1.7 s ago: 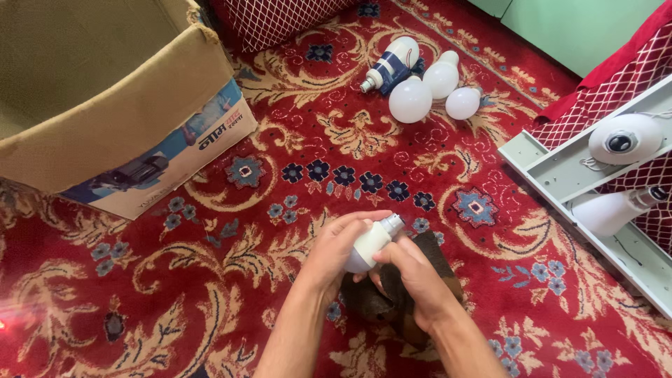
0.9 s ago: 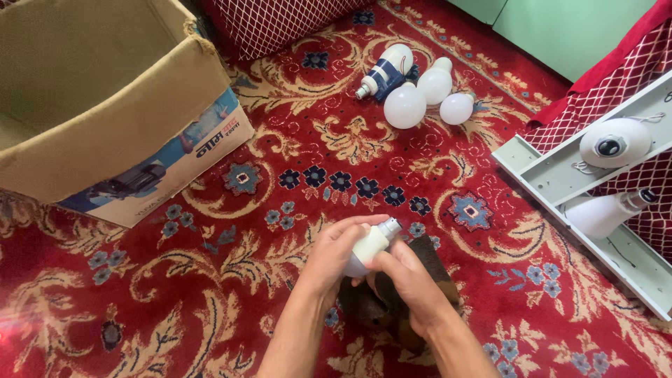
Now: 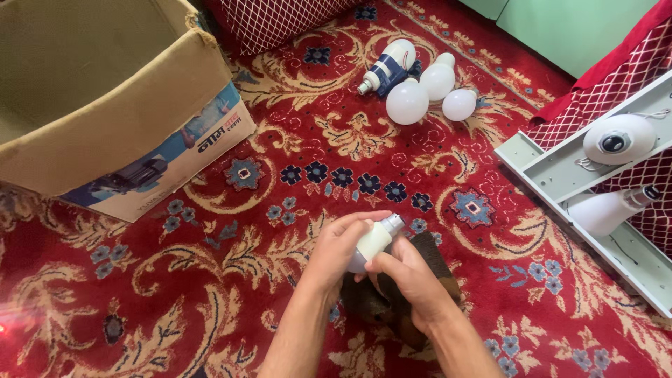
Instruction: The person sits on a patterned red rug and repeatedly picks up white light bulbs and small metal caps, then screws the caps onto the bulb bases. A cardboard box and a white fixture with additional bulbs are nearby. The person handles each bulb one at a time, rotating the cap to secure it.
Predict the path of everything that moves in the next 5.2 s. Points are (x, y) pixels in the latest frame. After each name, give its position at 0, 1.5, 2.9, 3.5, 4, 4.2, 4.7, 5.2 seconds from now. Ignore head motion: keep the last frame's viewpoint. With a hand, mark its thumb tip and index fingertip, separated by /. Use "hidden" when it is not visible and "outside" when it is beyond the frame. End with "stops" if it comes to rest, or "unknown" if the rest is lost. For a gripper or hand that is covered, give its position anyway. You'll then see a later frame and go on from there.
left hand: (366, 224)/(388, 217) (366, 219)/(367, 200) (368, 218)/(375, 212) (368, 219)/(376, 213) (366, 219)/(375, 213) (365, 219)/(373, 211) (359, 216)/(366, 217) (358, 216)/(368, 216)
right hand: (370, 261)/(364, 239) (380, 242)/(367, 231) (374, 253)/(371, 228) (373, 251)/(367, 231) (373, 254)/(368, 229) (372, 257)/(368, 230) (381, 245)/(373, 225) (377, 243)/(373, 222)

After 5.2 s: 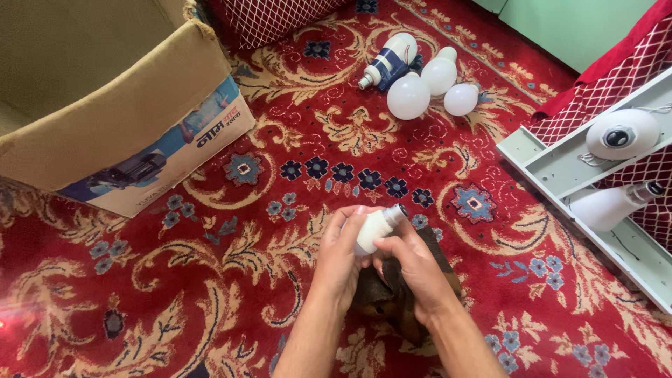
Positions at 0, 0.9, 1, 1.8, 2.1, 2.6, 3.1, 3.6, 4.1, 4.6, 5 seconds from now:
small white LED bulb with metal cap: (375, 230) (381, 225) (384, 223) (385, 224) stops
left hand: (359, 211)/(368, 211) (358, 210)/(372, 205) (361, 213)/(371, 203) (368, 217)/(376, 211) (369, 217)/(377, 210) (373, 219)/(374, 210) (372, 221)/(374, 211) (369, 219)/(372, 211) (355, 215)/(374, 211) (356, 217)/(375, 213) (364, 223)/(374, 212)
right hand: (377, 238)/(373, 217) (398, 224)/(377, 215) (400, 224)/(377, 218) (390, 234)/(386, 210) (388, 233)/(385, 211) (390, 234)/(382, 208) (393, 232)/(384, 215) (387, 235)/(383, 213) (385, 238)/(382, 213) (386, 238)/(382, 215) (397, 219)/(382, 217)

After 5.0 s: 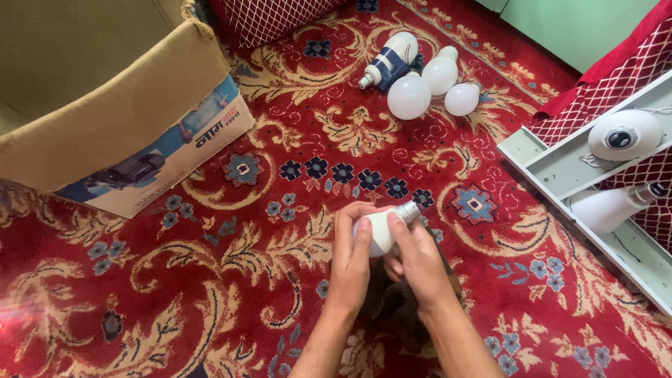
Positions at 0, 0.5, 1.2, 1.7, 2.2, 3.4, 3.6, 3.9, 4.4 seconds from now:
small white LED bulb with metal cap: (382, 228) (377, 227) (375, 220) (378, 215) (377, 215) (360, 216) (357, 219) (359, 225) (372, 214)
left hand: (361, 222)/(371, 211) (347, 217)/(368, 215) (374, 217)/(360, 202) (376, 220)/(363, 196) (376, 221)/(360, 197) (353, 208)/(356, 199) (344, 205)/(359, 205) (341, 203)/(359, 217) (368, 204)/(371, 216)
right hand: (394, 218)/(380, 216) (390, 215)/(373, 220) (388, 222)/(380, 210) (395, 223)/(383, 193) (394, 221)/(388, 197) (378, 225)/(369, 197) (376, 228)/(367, 199) (380, 226)/(366, 204) (389, 217)/(399, 176)

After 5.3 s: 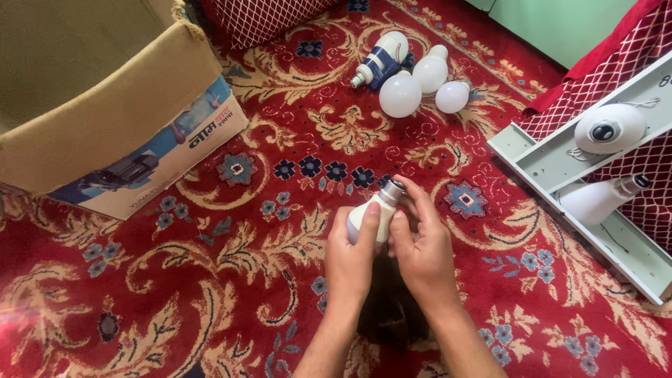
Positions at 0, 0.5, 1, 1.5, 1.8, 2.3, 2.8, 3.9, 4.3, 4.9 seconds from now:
small white LED bulb with metal cap: (373, 214) (374, 213) (374, 215) (374, 216) (373, 217) (379, 224) (378, 227) (378, 229) (375, 231) (362, 222)
left hand: (373, 208)/(373, 218) (370, 207)/(374, 220) (374, 210)/(370, 221) (375, 211)/(371, 217) (375, 210)/(371, 216) (389, 214)/(373, 227) (393, 217)/(367, 233) (388, 220)/(363, 234) (382, 217)/(361, 234) (348, 202)/(366, 225)
right hand: (393, 211)/(397, 178) (390, 213)/(397, 179) (386, 214)/(393, 181) (390, 216)/(393, 187) (391, 220)/(398, 190) (394, 229)/(384, 206) (394, 235)/(384, 210) (392, 233)/(385, 213) (391, 236)/(382, 214) (389, 229)/(385, 198)

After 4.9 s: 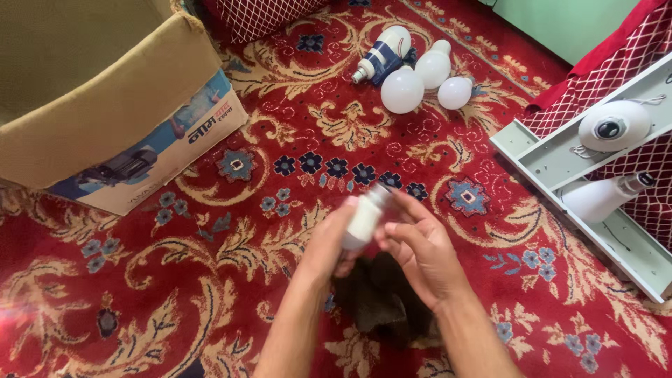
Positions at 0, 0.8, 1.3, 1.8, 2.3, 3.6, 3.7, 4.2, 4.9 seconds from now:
small white LED bulb with metal cap: (363, 220) (359, 203) (354, 218) (344, 215) (356, 213) (380, 226) (373, 229) (374, 229) (363, 242)
dark brown cloth: (383, 294) (383, 294) (383, 294) (379, 280) (397, 256) (394, 268) (391, 265) (392, 271) (401, 257)
left hand: (349, 200)/(367, 223) (347, 201)/(355, 193) (337, 204)/(352, 200) (328, 197)/(333, 192) (338, 199)/(356, 197) (362, 198)/(382, 201) (367, 206)/(378, 210) (349, 198)/(375, 206) (341, 206)/(367, 207)
right hand: (390, 228)/(386, 197) (400, 216)/(393, 210) (384, 225)/(387, 222) (389, 254)/(386, 237) (373, 258)/(359, 224) (366, 240)/(379, 203) (371, 250)/(389, 202) (362, 255)/(368, 212) (368, 232)/(368, 212)

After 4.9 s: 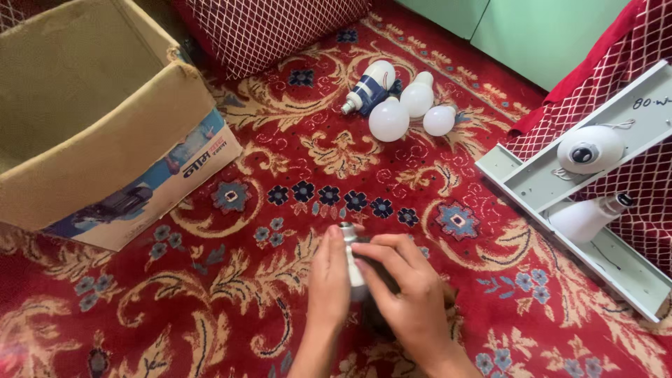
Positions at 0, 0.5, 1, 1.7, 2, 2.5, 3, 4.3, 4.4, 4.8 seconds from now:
small white LED bulb with metal cap: (355, 268) (373, 269) (365, 271) (362, 272) (357, 279) (368, 275) (366, 282) (369, 287) stops
dark brown cloth: (382, 291) (394, 276) (390, 282) (386, 291) (382, 298) (392, 295) (404, 301) (409, 304) (405, 298) (409, 302)
left hand: (332, 232)/(359, 232) (354, 236)/(363, 223) (345, 241)/(356, 230) (346, 235)/(363, 234) (339, 235)/(363, 242) (351, 237)/(373, 254) (355, 232)/(355, 234) (352, 236)/(368, 247) (360, 233)/(371, 249) (356, 236)/(370, 245)
right hand: (358, 259)/(358, 240) (376, 235)/(378, 222) (367, 257)/(365, 241) (365, 259)/(369, 244) (360, 267)/(363, 254) (375, 242)/(379, 236) (386, 238)/(384, 234) (372, 255)/(372, 244) (379, 242)/(381, 235) (379, 251)/(381, 245)

